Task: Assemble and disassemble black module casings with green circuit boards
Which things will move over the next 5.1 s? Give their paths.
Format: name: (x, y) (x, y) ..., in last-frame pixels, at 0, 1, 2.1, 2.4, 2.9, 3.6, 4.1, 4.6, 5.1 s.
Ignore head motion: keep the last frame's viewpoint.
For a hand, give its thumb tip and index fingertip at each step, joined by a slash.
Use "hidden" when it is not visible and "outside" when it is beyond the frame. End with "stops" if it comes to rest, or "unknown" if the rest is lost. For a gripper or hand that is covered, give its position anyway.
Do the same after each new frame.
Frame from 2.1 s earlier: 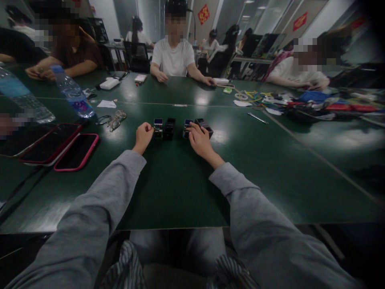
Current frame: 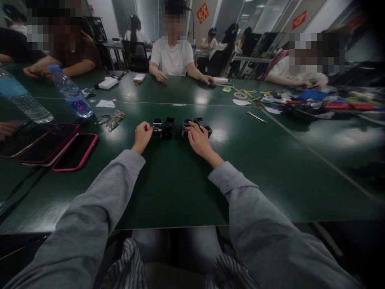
right hand: (190, 132)/(184, 129) (202, 132)/(206, 122) (205, 130)/(203, 123) (201, 128)/(203, 132) (204, 130)/(203, 130) (206, 130)/(204, 128) (204, 131)/(203, 127) (203, 129)/(204, 128) (204, 134)/(206, 124)

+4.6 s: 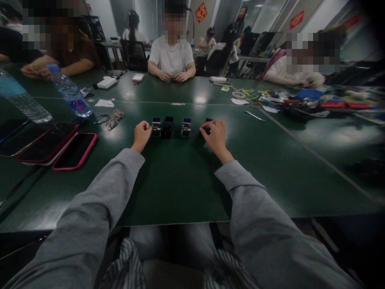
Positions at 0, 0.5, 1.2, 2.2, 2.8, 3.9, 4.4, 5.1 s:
black module casing: (206, 128) (205, 127) (206, 132) (204, 132) (204, 131) (304, 167) (309, 166) (319, 165)
right hand: (201, 128)/(203, 127) (203, 133)/(204, 123) (206, 142)/(210, 130) (207, 130)/(209, 127) (209, 128)/(214, 126) (296, 171)/(303, 163) unknown

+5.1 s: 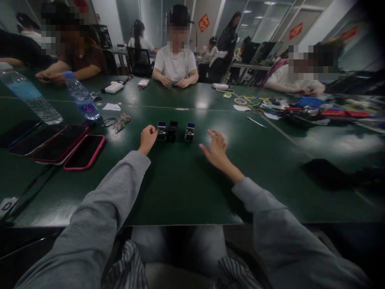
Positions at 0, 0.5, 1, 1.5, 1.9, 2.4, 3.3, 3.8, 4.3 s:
right hand: (204, 144)/(210, 131) (189, 142)/(189, 136) (196, 140)/(193, 132) (198, 137)/(195, 132) (202, 134)/(199, 132) (205, 132)/(202, 132) (200, 133)/(200, 133) stops

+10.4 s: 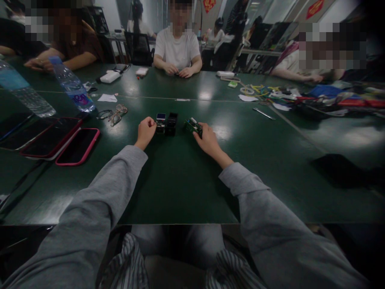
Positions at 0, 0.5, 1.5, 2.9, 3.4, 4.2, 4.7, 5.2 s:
green circuit board module with display: (192, 126) (192, 126) (188, 131) (186, 133) (187, 132) (186, 139) stops
green circuit board module with display: (161, 124) (161, 124) (161, 124) (160, 124) (162, 132) (161, 136) stops
left hand: (154, 125)/(152, 126) (154, 125)/(152, 126) (154, 125)/(151, 126) (160, 125)/(159, 115) (164, 123)/(164, 120) (164, 125)/(165, 121) stops
right hand: (195, 133)/(198, 124) (195, 133)/(198, 124) (189, 139)/(188, 127) (191, 140)/(188, 130) (192, 139)/(190, 129) (189, 134)/(190, 135) (189, 134)/(189, 133) (188, 135)/(187, 133)

